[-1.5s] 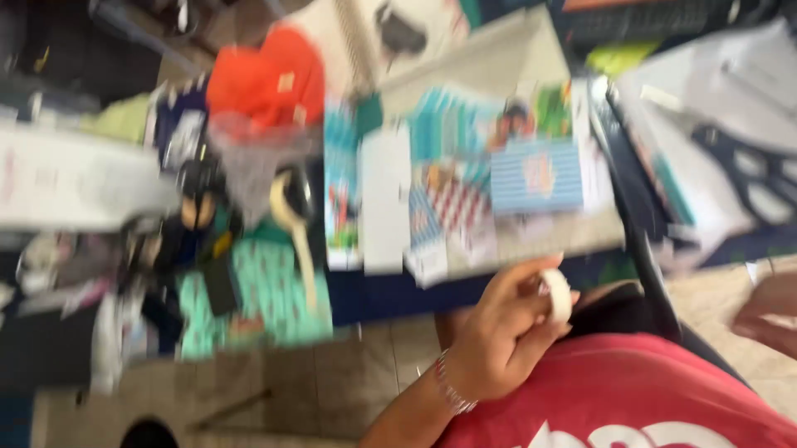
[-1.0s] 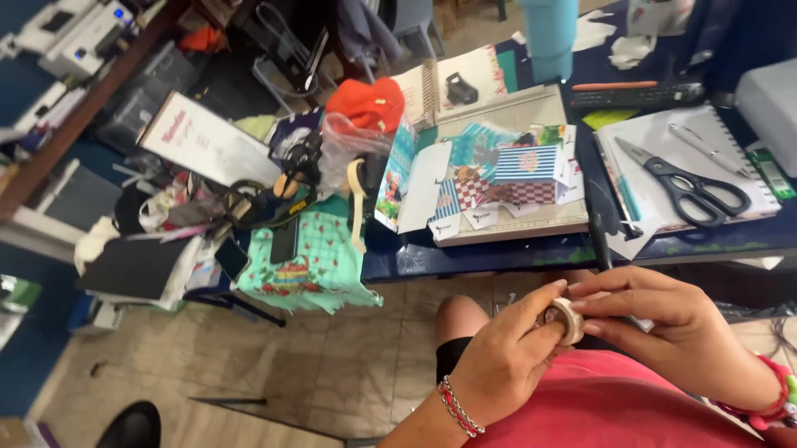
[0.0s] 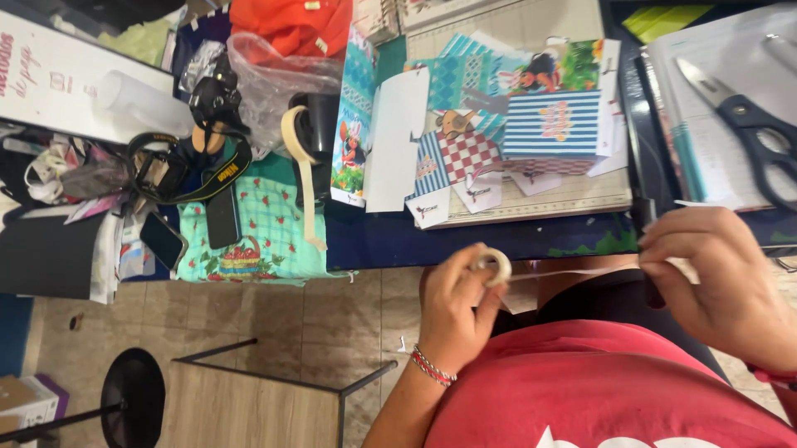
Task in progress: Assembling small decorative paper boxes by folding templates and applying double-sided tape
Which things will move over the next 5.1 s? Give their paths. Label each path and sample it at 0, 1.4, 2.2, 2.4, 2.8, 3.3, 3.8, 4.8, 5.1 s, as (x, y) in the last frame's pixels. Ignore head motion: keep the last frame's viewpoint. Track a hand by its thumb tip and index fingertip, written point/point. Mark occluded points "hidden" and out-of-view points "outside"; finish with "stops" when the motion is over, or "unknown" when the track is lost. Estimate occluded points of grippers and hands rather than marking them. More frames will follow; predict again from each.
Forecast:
small roll of double-sided tape: (493, 266) hidden (468, 242) (467, 242) (470, 243) hidden hidden hidden hidden
blue striped paper box template: (552, 129) (550, 126) (541, 124) (540, 122) (532, 121) (541, 136) (535, 139) (538, 105) (538, 105)
dark-handled scissors: (747, 124) (747, 124) (747, 124) (747, 124) (747, 124) (747, 124) (747, 124) (769, 271) (597, 315)
left hand: (504, 289)/(498, 276) (479, 183)/(493, 192) (479, 190)/(480, 208) (474, 188)/(476, 207) (479, 194)/(489, 199) (485, 192)/(502, 175) (488, 184)/(492, 183) (536, 237)/(525, 222) (511, 248)/(494, 230)
right hand: (665, 248)/(664, 247) (597, 145)/(566, 102) (607, 42)/(583, 36) (604, 41)/(582, 30) (577, 134)/(549, 85) (586, 192)/(593, 179) (756, 147)/(756, 133) outside/(753, 268) (616, 373)/(599, 313)

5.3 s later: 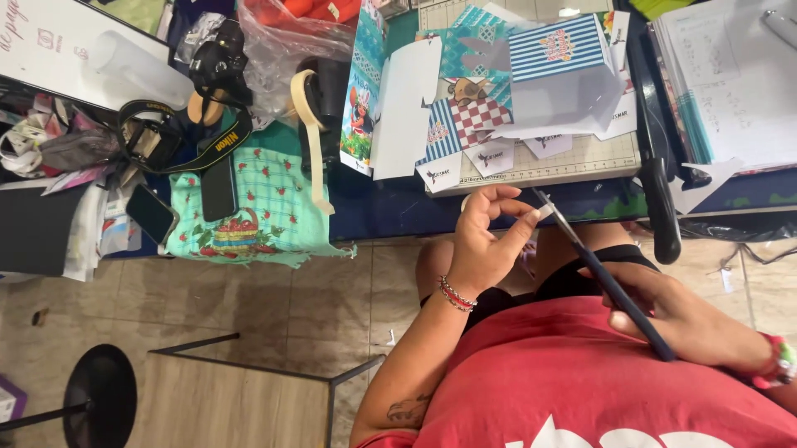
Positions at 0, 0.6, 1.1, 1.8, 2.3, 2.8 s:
small roll of double-sided tape: (468, 204) (467, 203) hidden hidden hidden (557, 236)
dark-handled scissors: (600, 271) (589, 266) (636, 280) (731, 111) stops
left hand: (533, 216)/(518, 200) (532, 218)/(516, 202) (506, 211)/(493, 192) (505, 219)/(495, 193) (542, 211)/(526, 181) (559, 229)/(550, 209)
right hand: (609, 316)/(583, 269) (595, 311)/(583, 274) (655, 347)/(642, 262) (698, 186)/(706, 147) (576, 195)/(559, 174) (608, 210)/(596, 195)

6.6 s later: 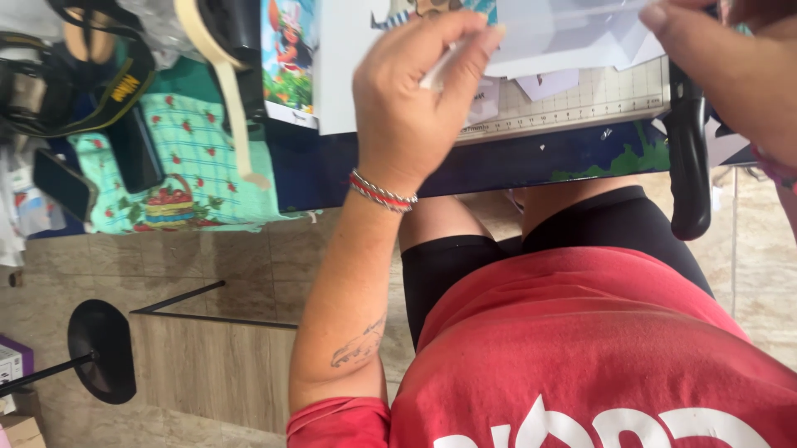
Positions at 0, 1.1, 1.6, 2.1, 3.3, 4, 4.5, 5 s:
small roll of double-sided tape: hidden hidden (519, 250) hidden hidden hidden (363, 168) hidden
dark-handled scissors: outside outside outside hidden (621, 285) (643, 247) (730, 101) outside
white strip of double-sided tape: hidden hidden hidden hidden (544, 164) (460, 168) stops
left hand: (492, 39)/(482, 34) (659, 240)/(659, 231) (574, 234)/(569, 233) (515, 201)/(523, 194) (519, 211)/(522, 211) (344, 180)/(371, 155) (342, 180)/(364, 155) (341, 176)/(350, 156)
right hand: (659, 9)/(704, 38) outside (771, 103)/outside unknown

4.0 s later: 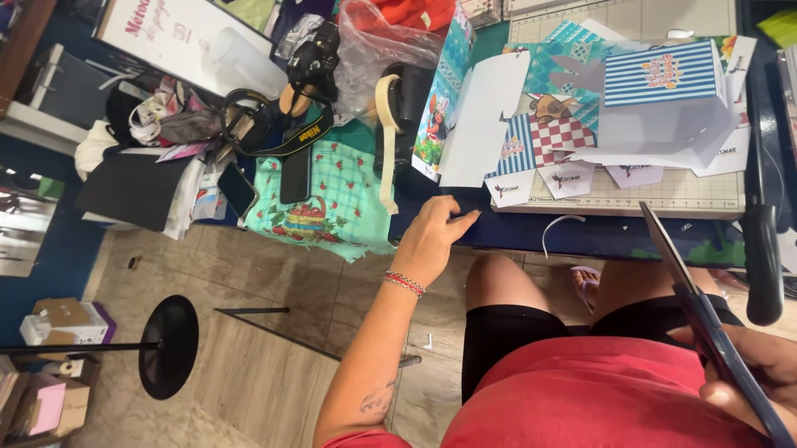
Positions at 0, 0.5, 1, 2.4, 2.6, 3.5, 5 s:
small roll of double-sided tape: hidden (463, 220) hidden (438, 211) stops
blue striped paper box template: (660, 97) (660, 97) (660, 97) (653, 98) (650, 97) (695, 205) (687, 205)
dark-handled scissors: (700, 311) (788, 228) outside stops
white strip of double-sided tape: (554, 224) (554, 224) (554, 224) (651, 241) (639, 267) hidden (677, 231)
left hand: (448, 224)/(475, 209) (446, 225)/(469, 209) (449, 219)/(461, 205) (605, 123)/(594, 101) (625, 103)/(627, 83) (601, 213)/(670, 204) (670, 290)/(672, 228)

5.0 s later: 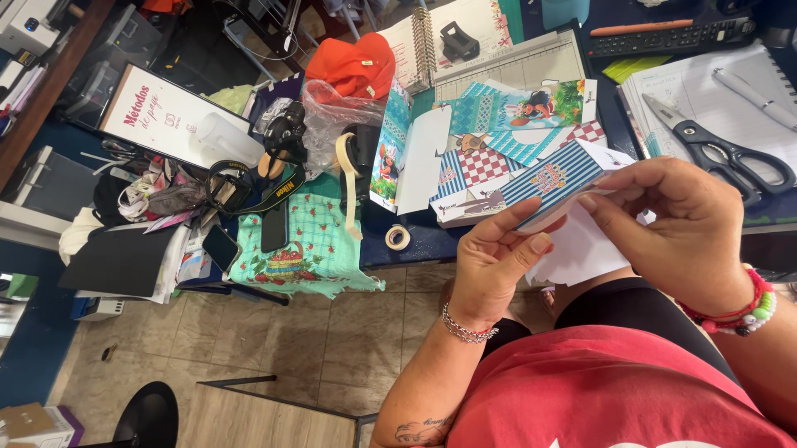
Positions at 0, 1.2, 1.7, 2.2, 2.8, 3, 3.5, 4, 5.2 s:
white strip of double-sided tape: (557, 212) (557, 214) (556, 215) (557, 215) (564, 222) (564, 219) (564, 219) (558, 213) (554, 231)
left hand: (547, 246)/(540, 203) (547, 248)/(541, 209) (550, 251)/(542, 212) (546, 249)/(539, 212) (545, 246)/(550, 215) (539, 244)/(545, 215) (537, 241)/(542, 217) (528, 240)/(532, 217) (523, 242)/(525, 220)
right hand: (586, 197)/(606, 188) (582, 198)/(605, 193) (579, 197)/(603, 192) (575, 201)/(608, 172) (594, 206)/(597, 235) (604, 204)/(603, 219) (603, 198)/(610, 198) (600, 204)/(608, 188) (579, 232)/(595, 230)

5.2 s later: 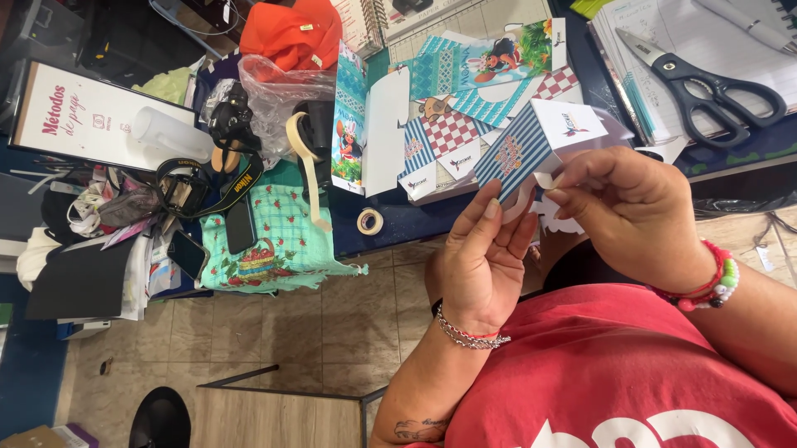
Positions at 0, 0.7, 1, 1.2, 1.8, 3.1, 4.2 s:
blue striped paper box template: (529, 153) (524, 153) (525, 153) (525, 153) (529, 152) (567, 156) (583, 159)
white strip of double-sided tape: (528, 189) (529, 189) (532, 188) (533, 186) (540, 188) (570, 173) (586, 182)
left hand: (495, 209)/(495, 184) (497, 213)/(494, 187) (500, 215)/(498, 188) (503, 215)/(499, 189) (507, 218)/(505, 189) (523, 216)/(508, 207) (526, 217)/(518, 210)
right hand: (552, 192)/(569, 188) (560, 165)/(578, 164) (560, 158)/(579, 160) (561, 156)/(583, 156) (553, 176)/(605, 148) (597, 157)/(667, 154) (631, 161)/(686, 162)

